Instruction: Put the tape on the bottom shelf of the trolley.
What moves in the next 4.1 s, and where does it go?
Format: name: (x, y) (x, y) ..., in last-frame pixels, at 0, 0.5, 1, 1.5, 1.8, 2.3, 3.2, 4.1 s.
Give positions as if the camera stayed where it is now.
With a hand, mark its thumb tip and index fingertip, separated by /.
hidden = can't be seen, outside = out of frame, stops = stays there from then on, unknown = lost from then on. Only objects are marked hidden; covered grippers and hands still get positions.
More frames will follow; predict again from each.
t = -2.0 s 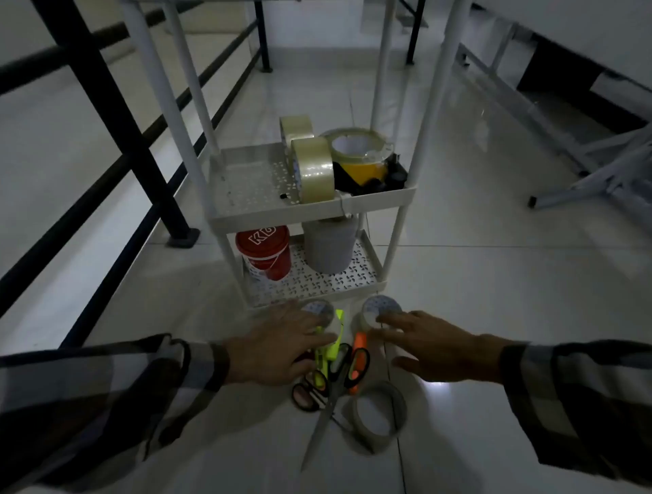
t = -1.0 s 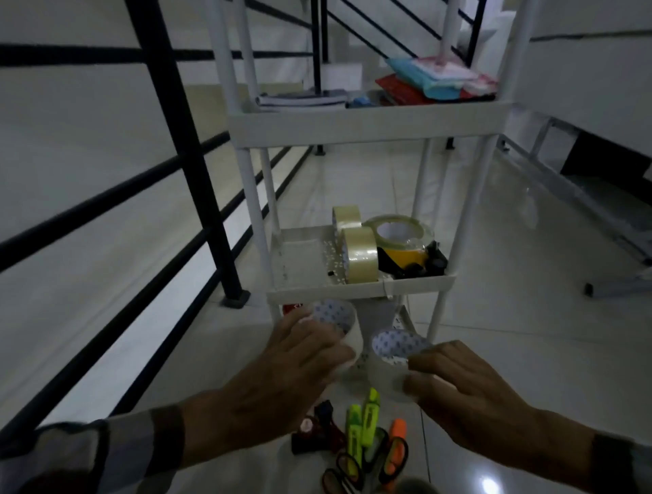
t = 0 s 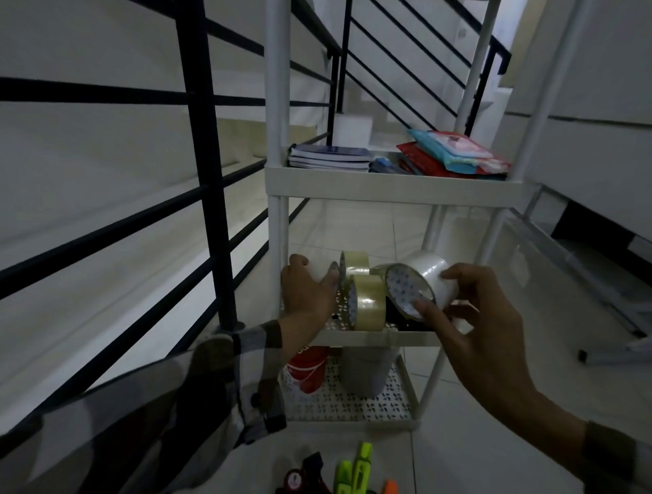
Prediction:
white tape roll: (419, 287) (409, 265) (314, 246) (299, 271) (305, 276) stops
clear tape roll: outside outside outside outside outside outside outside (314, 308)
left hand: (337, 263)/(309, 259) (325, 274)/(325, 258) (341, 307)/(343, 313) (346, 344)/(342, 300) (349, 336)/(336, 291) (333, 321)/(322, 285) (289, 367)/(304, 314) (280, 354)/(275, 293)
right hand: (422, 303)/(446, 277) (410, 280)/(435, 252) (320, 239)/(327, 222) (293, 271)/(312, 261) (314, 249)/(313, 239) outside/(359, 481) outside/(376, 433) (312, 318)/(329, 314)

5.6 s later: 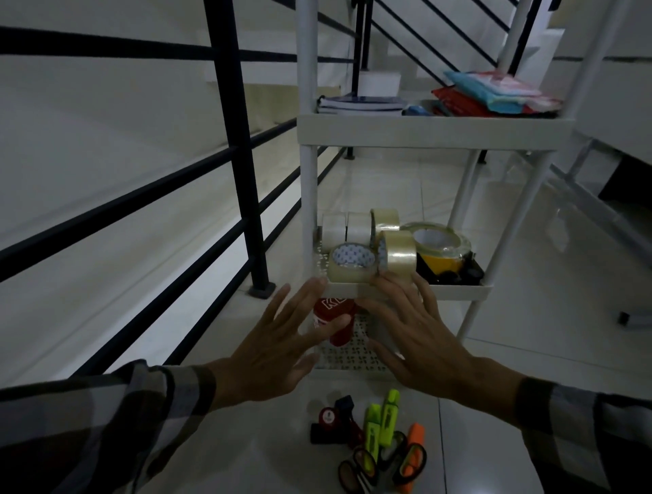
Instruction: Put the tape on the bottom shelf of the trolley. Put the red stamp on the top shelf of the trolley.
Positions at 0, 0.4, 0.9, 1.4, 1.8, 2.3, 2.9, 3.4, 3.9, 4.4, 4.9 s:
red stamp with wide black base: (327, 425) (327, 425) (334, 422) (341, 419) (348, 414) (385, 392) outside hidden outside outside outside
red stamp with small black base: (347, 418) (347, 418) (347, 418) (347, 418) (373, 409) (427, 389) hidden hidden hidden outside outside
left hand: (319, 354)/(339, 309) (341, 398)/(354, 344) (343, 442)/(358, 388) (339, 427)/(340, 407) (364, 413)/(361, 394) (409, 399)/(407, 350) (516, 28)/outside unknown
right hand: (369, 338)/(362, 299) (395, 386)/(381, 350) (414, 453)/(388, 414) (413, 464)/(391, 425) (393, 431)/(389, 393) (421, 404)/(421, 388) (568, 2)/outside unknown

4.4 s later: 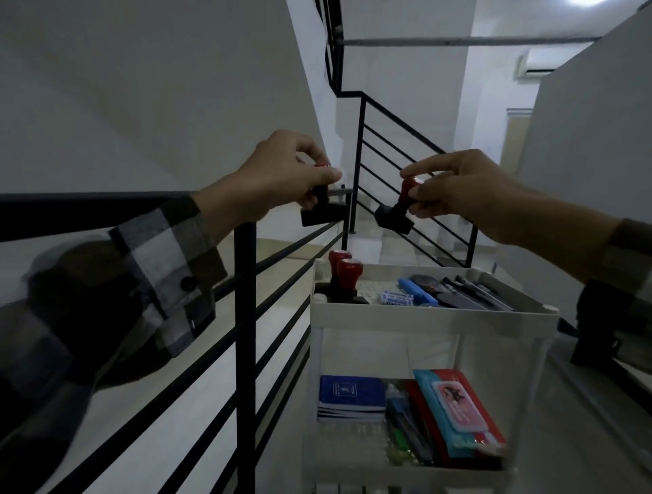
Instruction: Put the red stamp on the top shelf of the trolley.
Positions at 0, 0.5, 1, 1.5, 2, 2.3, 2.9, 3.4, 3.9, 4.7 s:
red stamp with wide black base: (323, 198) (344, 246) (342, 247) (341, 247) (341, 247) (341, 247) (341, 247) hidden hidden hidden
red stamp with small black base: (400, 208) (379, 232) (351, 243) (345, 243) (345, 243) (345, 243) (345, 243) hidden hidden hidden
left hand: (337, 172)/(329, 168) (357, 222)/(355, 225) (355, 228)/(345, 223) (349, 299)/(348, 237) (343, 300)/(342, 244) (342, 301)/(342, 245) (335, 297)/(343, 245) (345, 288)/(346, 244) (342, 295)/(344, 242) (337, 298)/(341, 242)
right hand: (416, 194)/(403, 176) (388, 223)/(375, 211) (351, 251)/(341, 237) (364, 268)/(353, 246) (366, 280)/(357, 251) (365, 277)/(360, 256) (364, 275)/(349, 269) (368, 270)/(355, 242) (340, 259)/(334, 250) (352, 298)/(352, 262)

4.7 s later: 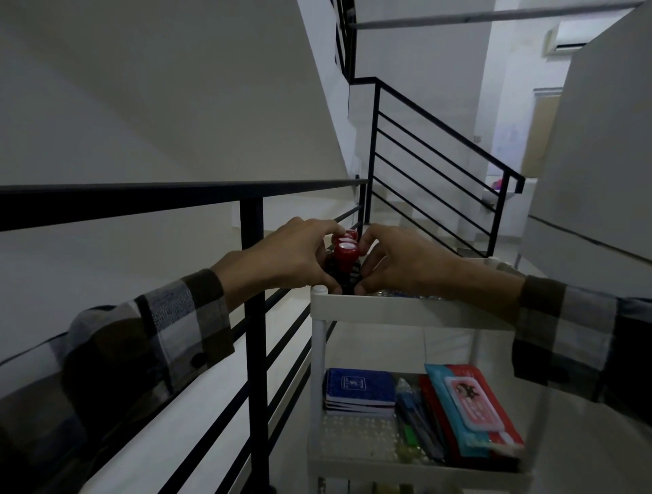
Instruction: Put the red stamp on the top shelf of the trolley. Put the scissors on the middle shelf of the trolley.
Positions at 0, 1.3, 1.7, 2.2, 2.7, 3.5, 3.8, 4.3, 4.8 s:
left hand: (342, 290)/(347, 231) (338, 290)/(336, 229) (368, 265)/(338, 194) (433, 457)/(428, 382) outside outside outside outside outside
right hand: (358, 289)/(358, 252) (370, 270)/(362, 253) (396, 270)/(405, 251) (434, 444)/(422, 393) outside outside outside outside outside

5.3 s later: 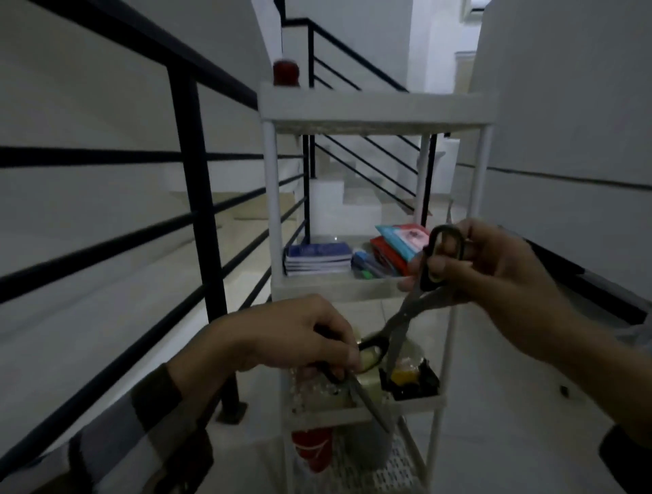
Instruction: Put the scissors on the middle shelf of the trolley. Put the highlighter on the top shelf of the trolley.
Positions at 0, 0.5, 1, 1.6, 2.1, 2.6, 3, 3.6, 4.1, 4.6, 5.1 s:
black and green scissors: (410, 306) (407, 217) (409, 232) (382, 205) (340, 189) (315, 266) (313, 277) stops
black and orange scissors: (349, 379) (349, 300) (331, 285) (277, 242) (250, 219) (256, 231) (252, 240) (311, 222) (311, 276) hidden hidden
left hand: (355, 355)/(356, 366) (376, 277)/(351, 302) (345, 258)/(338, 279) (308, 221)/(301, 228) (249, 206)/(253, 208) (256, 218)/(259, 220) (261, 221)/(267, 227) (296, 219)/(296, 192) (283, 222)/(282, 201) (342, 245)/(341, 225) (358, 444)/(361, 439)
right hand: (440, 266)/(430, 247) (440, 176)/(437, 163) (438, 180)/(436, 178) (384, 187)/(362, 208) (343, 210)/(349, 182) (332, 272)/(323, 264) (328, 264)/(338, 275) (347, 232)/(335, 223) (340, 268)/(337, 271) (353, 251)/(345, 246) (395, 441)/(380, 426)

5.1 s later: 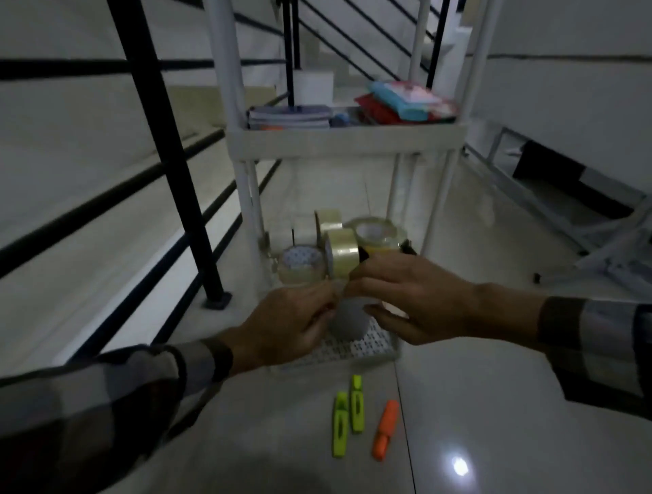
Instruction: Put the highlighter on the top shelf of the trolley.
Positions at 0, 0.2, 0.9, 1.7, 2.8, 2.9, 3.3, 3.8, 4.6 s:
yellow highlighter: (340, 424) (340, 424) (345, 419) (353, 400) (403, 328) (413, 291) outside hidden hidden
yellow highlighter: (358, 403) (358, 403) (358, 403) (364, 405) (419, 320) (430, 284) outside hidden outside
orange highlighter: (385, 429) (385, 429) (386, 445) (372, 399) (432, 307) (448, 265) outside hidden outside
left hand: (332, 307)/(335, 303) (330, 353)/(328, 356) (348, 436)/(329, 400) (350, 419)/(358, 412) (416, 337)/(415, 338) (423, 302)/(427, 302) (539, 28)/(503, 32) unknown
right hand: (369, 299)/(354, 287) (389, 376)/(373, 358) (403, 440)/(390, 431) (374, 405)/(369, 405) (422, 326)/(406, 313) (434, 291)/(417, 278) unknown

